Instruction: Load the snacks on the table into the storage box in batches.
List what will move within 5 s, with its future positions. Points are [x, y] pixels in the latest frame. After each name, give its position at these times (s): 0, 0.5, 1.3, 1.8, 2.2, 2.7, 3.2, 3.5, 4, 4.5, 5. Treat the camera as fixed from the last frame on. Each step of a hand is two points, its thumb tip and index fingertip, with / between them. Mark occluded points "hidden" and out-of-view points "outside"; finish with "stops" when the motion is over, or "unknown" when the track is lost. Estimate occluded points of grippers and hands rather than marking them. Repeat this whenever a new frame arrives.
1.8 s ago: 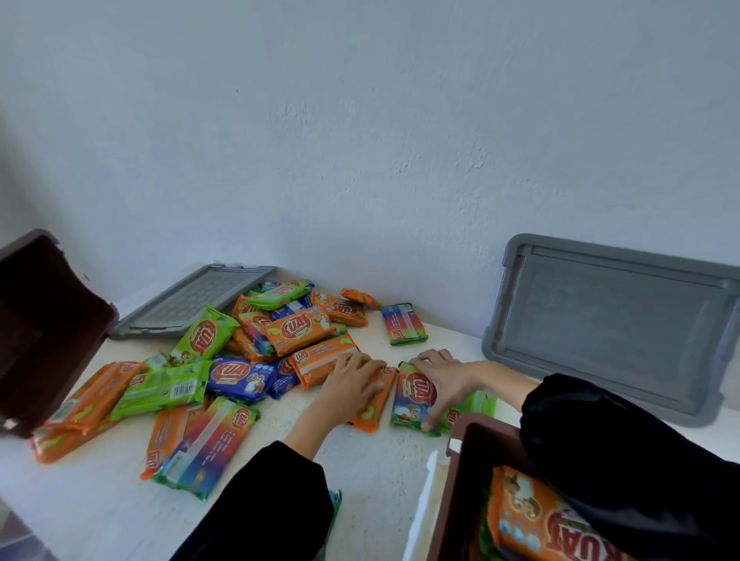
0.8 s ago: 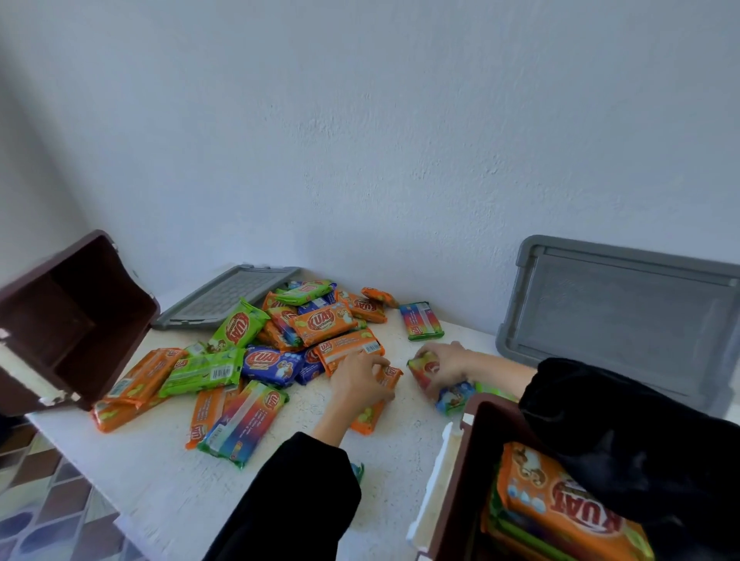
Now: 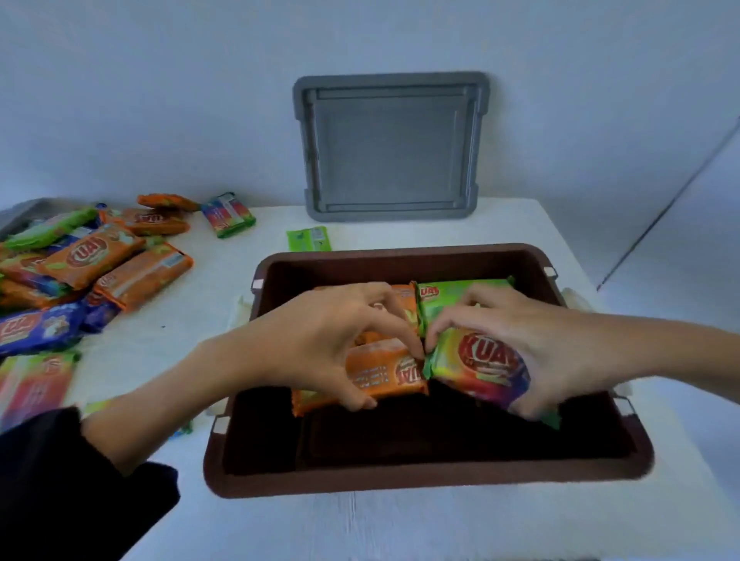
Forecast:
orange snack pack: [361, 376] [371, 420] [355, 401] [355, 401] [355, 401] [355, 401] [355, 401] [355, 401] hidden hidden hidden
rainbow snack pack: [488, 370] [460, 404] [465, 400] [465, 400] [465, 400] [465, 400] [465, 400] [465, 400] hidden hidden hidden
orange snack pack: [143, 275] [143, 275] [143, 275] [143, 275] [159, 274] [178, 269] [203, 221] [257, 244] [375, 399] [374, 404] [360, 399]
green snack pack: [309, 241] [309, 241] [309, 241] [309, 241] [310, 262] [283, 258] [299, 202] [378, 238] [482, 394] [466, 396] [464, 388]
left hand: [382, 407]/[431, 355] [348, 441]/[388, 391] [370, 326]/[374, 307] [181, 236]/[172, 209] [196, 262]/[185, 238] [210, 272]/[209, 235] [237, 226]/[241, 178] [304, 275]/[320, 201] [397, 426]/[428, 352] [396, 419]/[409, 364] [393, 337]/[398, 325]
right hand: [498, 422]/[424, 350] [467, 396]/[406, 374] [388, 337]/[357, 304] [246, 225]/[235, 193] [275, 262]/[268, 231] [265, 276]/[253, 233] [289, 221]/[257, 177] [365, 274]/[308, 206] [487, 435]/[415, 389] [457, 406]/[409, 367] [406, 339]/[375, 314]

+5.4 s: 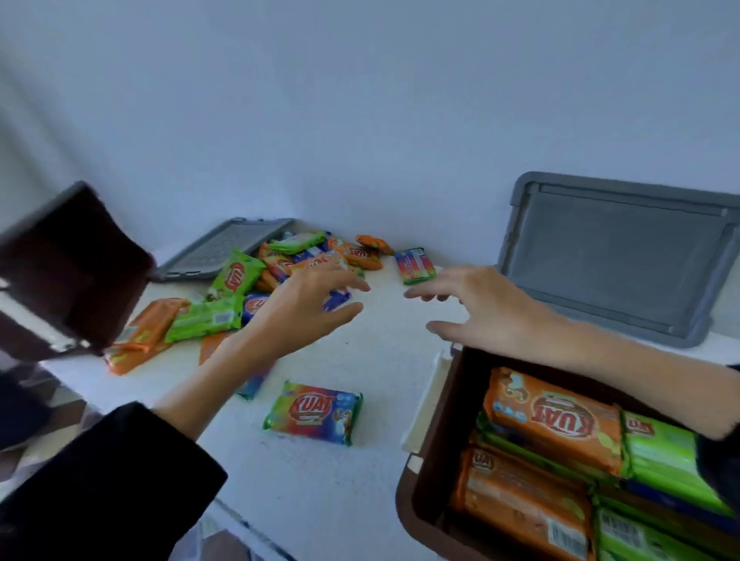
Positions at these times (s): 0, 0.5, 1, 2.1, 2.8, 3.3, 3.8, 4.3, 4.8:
rainbow snack pack: [253, 379] [264, 362] [259, 369] [504, 373] [536, 505] [538, 508] [543, 500] stops
rainbow snack pack: [313, 412] [313, 413] [320, 401] [693, 458] outside outside outside stops
orange snack pack: [318, 264] [318, 264] [318, 264] [318, 264] [318, 264] [318, 264] [318, 264] [323, 270] [334, 275]
left hand: [362, 304]/[369, 287] [274, 372]/[265, 330] [262, 382]/[265, 336] [524, 417]/[577, 345] [521, 554]/[593, 508] [542, 554]/[596, 500] [454, 292]/[464, 278] [343, 264]/[335, 231] [347, 284]/[346, 249]
right hand: [420, 320]/[396, 286] [302, 424]/[278, 371] [327, 422]/[278, 378] [665, 512]/[588, 378] outside/[617, 490] outside/[601, 484] [509, 311]/[492, 273] [390, 252]/[390, 229] [411, 286]/[399, 259]

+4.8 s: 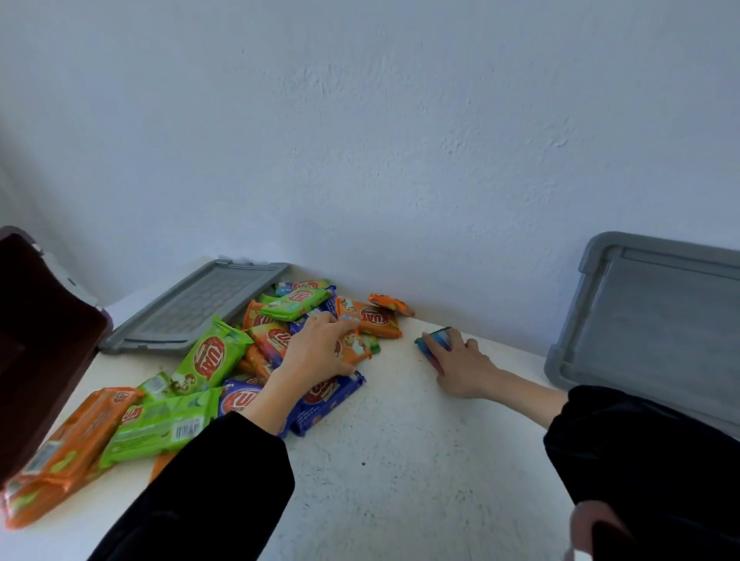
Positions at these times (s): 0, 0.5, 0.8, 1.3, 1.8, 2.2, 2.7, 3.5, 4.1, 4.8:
orange snack pack: [341, 350] [347, 349] [445, 344] outside outside outside outside stops
rainbow snack pack: [442, 350] [464, 359] [570, 368] outside outside outside outside stops
green snack pack: [296, 302] [296, 302] [296, 302] [296, 302] [296, 302] [296, 302] [296, 302] [303, 295] [300, 310] [339, 292]
orange snack pack: [391, 304] [391, 304] [391, 304] [391, 304] [391, 304] [391, 304] [391, 304] [389, 312] [388, 317] [447, 315]
left hand: [359, 365]/[356, 316] [367, 367]/[369, 312] [471, 374]/[487, 304] outside outside outside outside [313, 303]/[307, 280] [309, 325]/[306, 294] [354, 314]/[351, 260]
right hand: [440, 365]/[423, 326] [440, 366]/[434, 326] [546, 384]/[515, 324] outside outside outside outside [368, 294]/[371, 277] [373, 320]/[376, 304] [425, 324]/[416, 274]

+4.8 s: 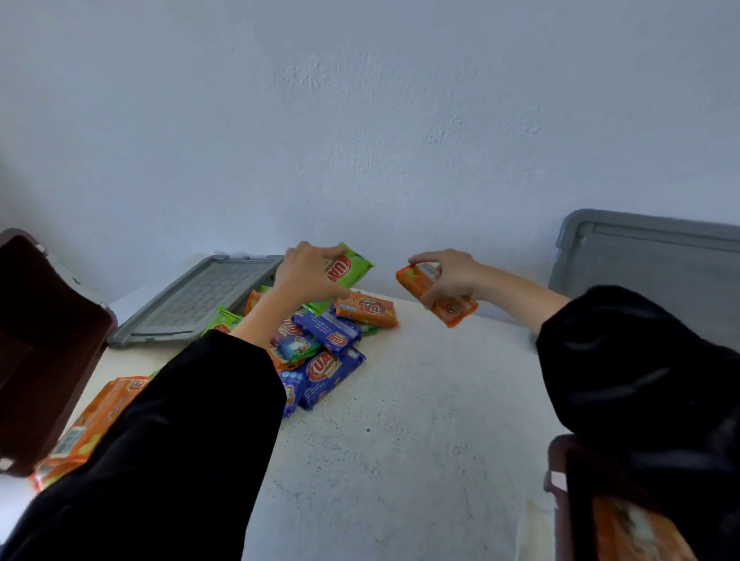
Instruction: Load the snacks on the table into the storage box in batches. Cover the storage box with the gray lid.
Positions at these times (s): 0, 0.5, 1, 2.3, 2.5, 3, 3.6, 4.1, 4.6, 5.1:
green snack pack: [335, 278] [602, 399] outside outside outside outside outside hidden hidden hidden
orange snack pack: [437, 294] outside outside outside outside outside outside hidden hidden hidden
gray plastic lid: [653, 283] [653, 283] [653, 283] [653, 283] [653, 283] [642, 298] outside outside outside outside
left hand: [352, 296]/[346, 247] [666, 488]/[710, 363] outside [686, 333]/[702, 271] [622, 318]/[615, 243] [591, 327]/[600, 245] outside/[724, 171] outside/[638, 453] outside/[615, 506] outside/[587, 454]
right hand: [418, 302]/[407, 257] outside/[704, 379] outside outside outside outside outside outside outside outside

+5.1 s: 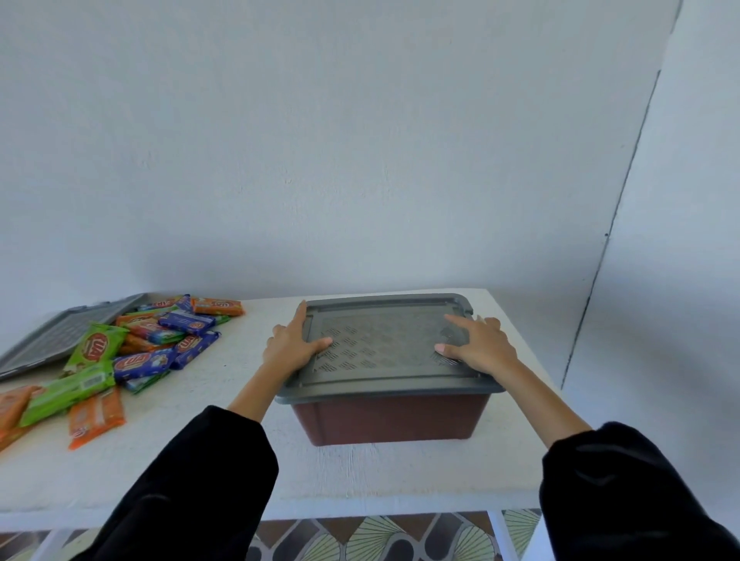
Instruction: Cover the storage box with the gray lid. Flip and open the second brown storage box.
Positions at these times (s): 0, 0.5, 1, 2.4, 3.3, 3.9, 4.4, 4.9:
gray plastic lid: [388, 344] [386, 343] [389, 343] [385, 269] [385, 260] stops
brown storage box: [391, 408] [391, 408] [395, 405] [390, 319] [391, 295] stops
left hand: [332, 337]/[303, 301] [342, 331]/[309, 307] [363, 347]/[348, 322] [371, 273]/[373, 271] [346, 268]/[349, 265] outside outside outside
right hand: [432, 346]/[445, 312] [437, 340]/[433, 316] [431, 342]/[428, 324] [400, 272]/[396, 264] [377, 266]/[374, 260] [44, 336]/[31, 317] outside outside

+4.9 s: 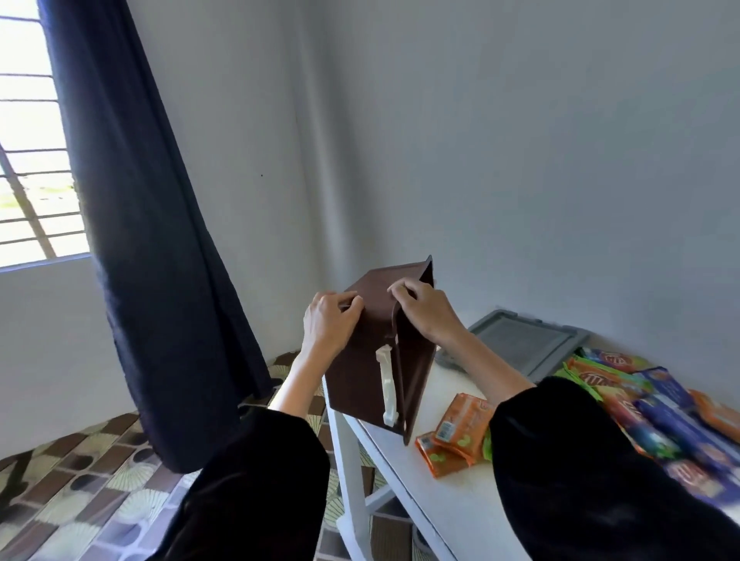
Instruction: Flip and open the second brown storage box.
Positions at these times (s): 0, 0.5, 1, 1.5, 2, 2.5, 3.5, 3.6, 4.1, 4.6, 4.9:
brown storage box: [379, 347] [498, 309] [682, 483] outside outside outside outside outside outside outside outside
left hand: [357, 295]/[358, 291] [518, 289]/[517, 275] outside unknown
right hand: [395, 283]/[385, 290] [607, 274]/[581, 293] outside unknown

